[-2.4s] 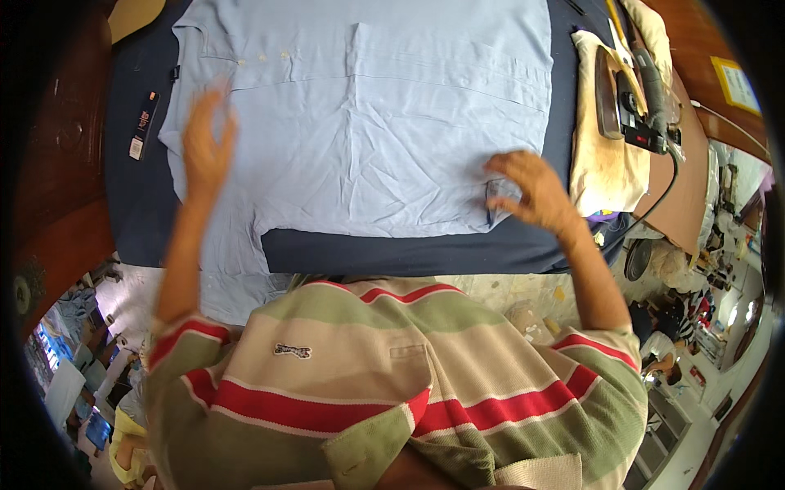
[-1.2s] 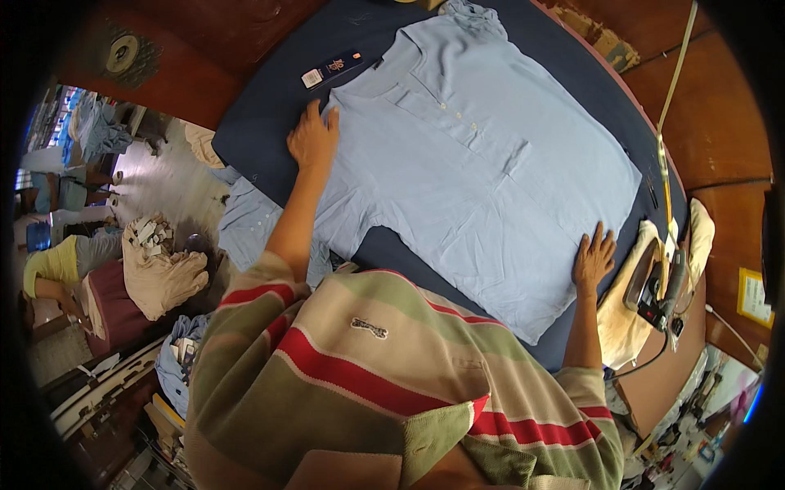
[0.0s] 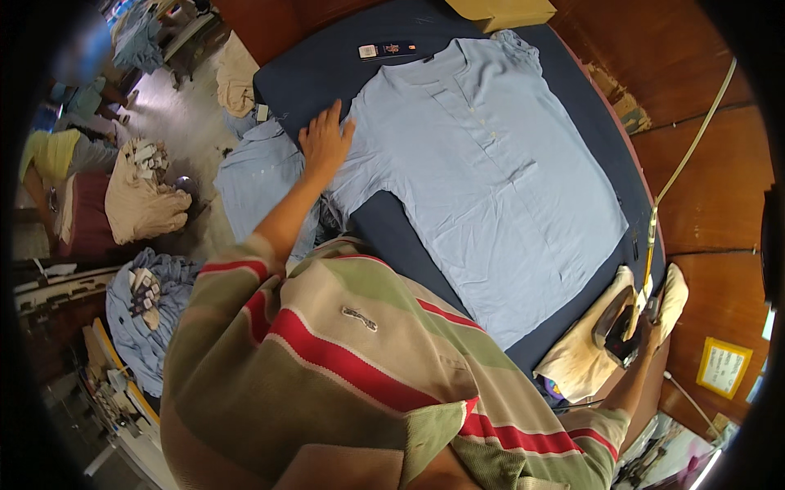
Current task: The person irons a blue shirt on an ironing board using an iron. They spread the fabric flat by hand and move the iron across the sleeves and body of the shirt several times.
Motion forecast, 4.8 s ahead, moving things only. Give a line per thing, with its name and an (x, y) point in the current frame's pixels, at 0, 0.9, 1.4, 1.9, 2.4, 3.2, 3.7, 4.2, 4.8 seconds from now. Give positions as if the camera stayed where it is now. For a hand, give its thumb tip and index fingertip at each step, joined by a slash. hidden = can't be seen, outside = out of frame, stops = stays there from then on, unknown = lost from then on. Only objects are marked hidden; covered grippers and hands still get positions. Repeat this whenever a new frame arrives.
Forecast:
light blue shirt: (493, 184) (493, 184) (493, 184) (493, 184) (493, 184) (493, 184) (493, 184) (493, 184) (451, 157)
steam iron: (623, 328) (401, 120) (382, 105) (390, 92) (378, 106) (390, 90) (377, 97) (387, 115) (406, 220)
left hand: (349, 126)/(334, 109) (366, 70)/(360, 56) (365, 46)/(369, 33) (351, 125)/(346, 127) (348, 123)/(345, 127) unknown
right hand: (646, 301)/(663, 299) (415, 107)/(428, 85) (380, 84)/(414, 82) (382, 64)/(412, 66) (367, 88)/(397, 82) (390, 62)/(419, 65) (365, 81)/(395, 72) (378, 87)/(406, 84) (410, 208)/(438, 205)

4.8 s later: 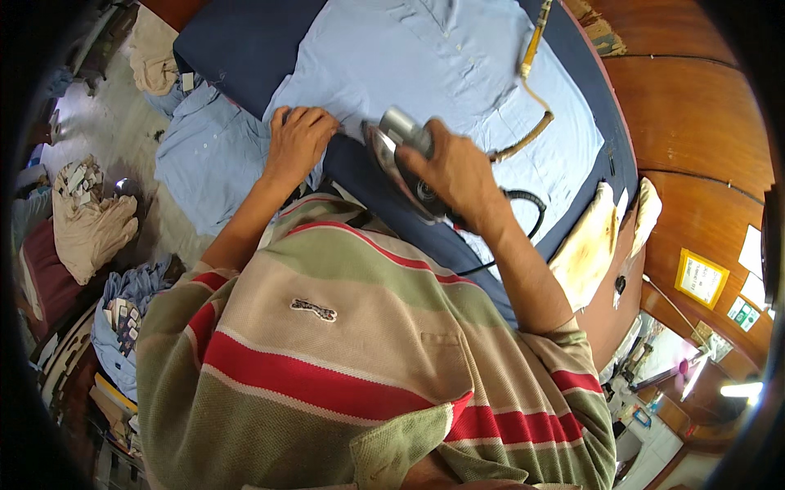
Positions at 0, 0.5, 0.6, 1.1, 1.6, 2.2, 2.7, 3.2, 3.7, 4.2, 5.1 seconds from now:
light blue shirt: (439, 88) (425, 71) (425, 71) (425, 71) (425, 71) (461, 80) (466, 103) (477, 68) (524, 77) (503, 203) (503, 203)
steam iron: (411, 171) (469, 122) (469, 112) (410, 53) (404, 47) (491, 141) (535, 190) (475, 127) (432, 65) (543, 203) (527, 238)
left hand: (331, 131)/(333, 125) (349, 40)/(350, 17) (341, 32)/(340, 7) (339, 3)/(328, 0) (336, 4)/(327, 2) (398, 30)/(402, 23) (414, 54)/(430, 32) (425, 20)/(424, 16) (389, 10)/(395, 4) (386, 38)/(406, 22) (448, 267)/(472, 256)
right hand: (405, 152)/(432, 144) (474, 75)/(494, 89) (468, 63)/(488, 76) (400, 10)/(428, 14) (393, 7)/(418, 6) (493, 119)/(508, 118) (548, 160)/(553, 166) (474, 96)/(489, 97) (424, 22)/(449, 27) (552, 186)/(562, 177) (545, 217)/(556, 219)

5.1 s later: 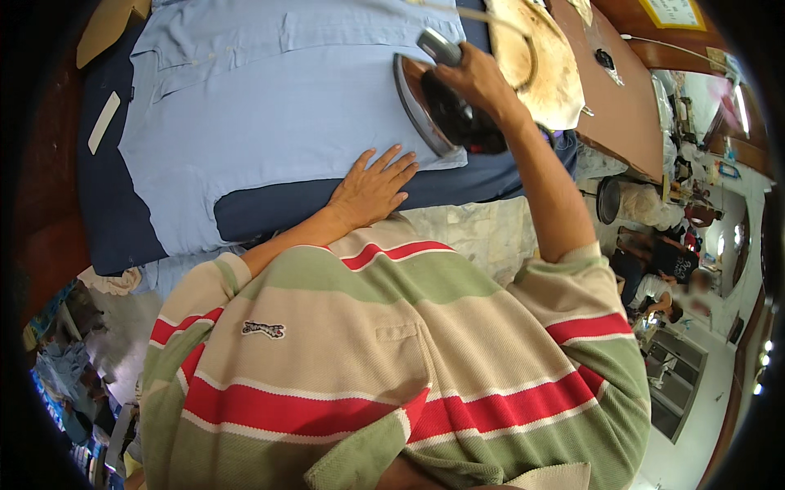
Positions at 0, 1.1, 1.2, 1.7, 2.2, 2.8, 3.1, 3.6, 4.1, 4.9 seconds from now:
steam iron: (444, 104) (382, 109) (359, 131) (359, 153) (370, 116) (324, 162) (347, 148) (423, 92) (463, 100) (331, 85)
left hand: (404, 195)/(415, 166) (449, 192)/(458, 165) (450, 189)/(458, 164) (452, 188)/(461, 167) (274, 155)/(242, 147) (235, 178)/(208, 168) (232, 180)/(205, 169) (385, 151)/(361, 122) (294, 161)/(264, 143) (208, 94)/(199, 66)
right hand: (435, 71)/(456, 60) (353, 98)/(344, 72) (328, 130)/(317, 101) (315, 157)/(302, 127) (333, 108)/(326, 78) (282, 171)/(276, 134) (308, 154)/(302, 121) (396, 69)/(397, 43) (446, 66)/(461, 51) (320, 65)/(327, 43)

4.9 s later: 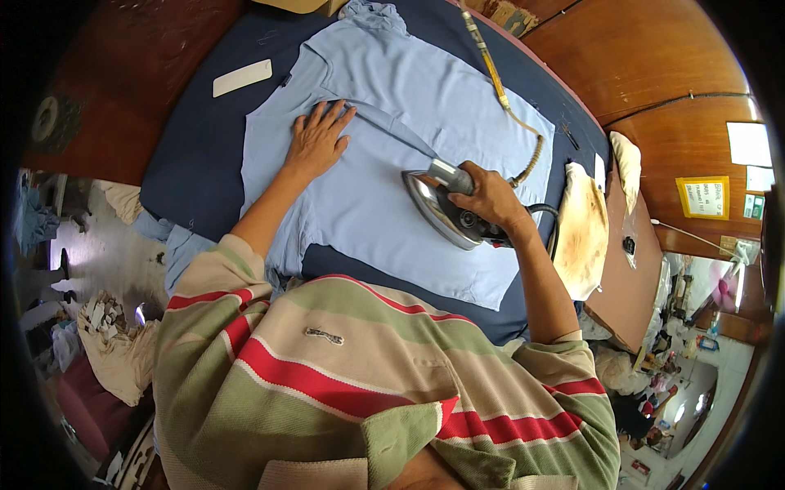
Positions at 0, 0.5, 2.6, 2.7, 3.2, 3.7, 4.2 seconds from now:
steam iron: (451, 208) (363, 151) (465, 161) (457, 175) (508, 215) (530, 229) (534, 223)
left hand: (344, 136)/(351, 107) (313, 122)/(317, 102) (376, 135)/(390, 108) (373, 135)/(387, 108) (367, 132)/(383, 106) stops
right hand: (456, 190)/(463, 171) (347, 122)/(364, 106) (454, 139)/(469, 140) (451, 159)/(465, 154) (520, 190)/(529, 193) (546, 208)/(551, 215) (548, 201)/(555, 208)

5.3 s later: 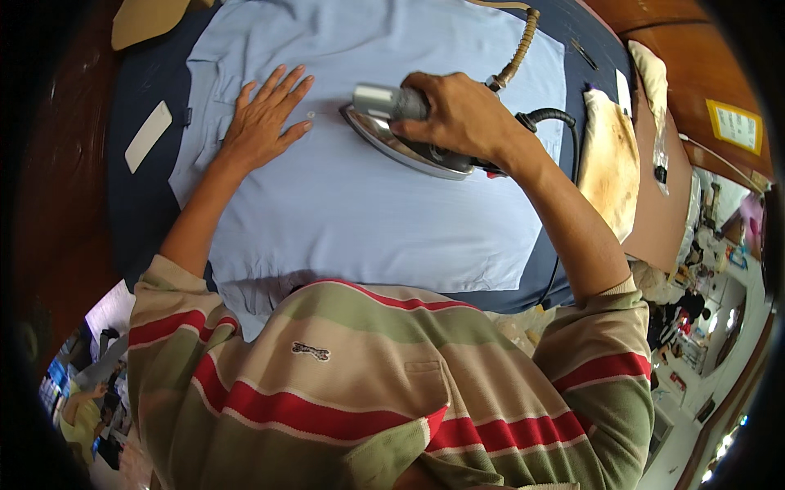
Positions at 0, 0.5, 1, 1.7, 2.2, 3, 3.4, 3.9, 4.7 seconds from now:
steam iron: (411, 137) (380, 147) (378, 140) (479, 127) (563, 189) (548, 224) (546, 241) (546, 249) (540, 127)
left hand: (306, 121)/(312, 77) (270, 104)/(274, 71) (270, 101)/(274, 68) (260, 98)/(268, 65) (258, 103)/(265, 69) (261, 99)/(265, 66) (262, 98)/(268, 64) (268, 102)/(286, 58) (517, 282)/(531, 254)
right hand: (404, 123)/(416, 99) (368, 134)/(385, 106) (361, 132)/(378, 106) (476, 106)/(485, 86) (577, 149)/(583, 159) (573, 191)/(579, 192) (574, 209)/(576, 219) (567, 219)/(570, 212) (534, 96)/(534, 75)

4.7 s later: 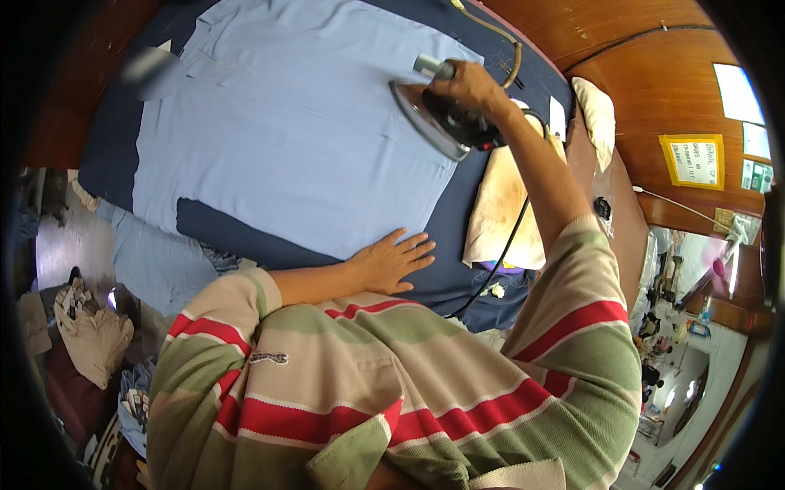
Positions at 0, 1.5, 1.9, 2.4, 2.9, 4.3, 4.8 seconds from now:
light blue shirt: (307, 116) (334, 100) (330, 105) (302, 121) (300, 114) (312, 126) (334, 139)
steam iron: (442, 116) (442, 231) (435, 251) (541, 210) (538, 185) (388, 7) (483, 89)
left hand: (411, 286)/(431, 257) (455, 161)/(459, 160) (459, 162)/(459, 163) (463, 170)/(470, 161) (477, 172)/(489, 165) (281, 29)/(285, 21) (380, 10)/(389, 7)
right hand: (432, 82)/(441, 73) (465, 192)/(478, 208) (466, 214)/(479, 225) (558, 178)/(565, 184) (554, 156)/(561, 161) outside (495, 63)/(506, 54)

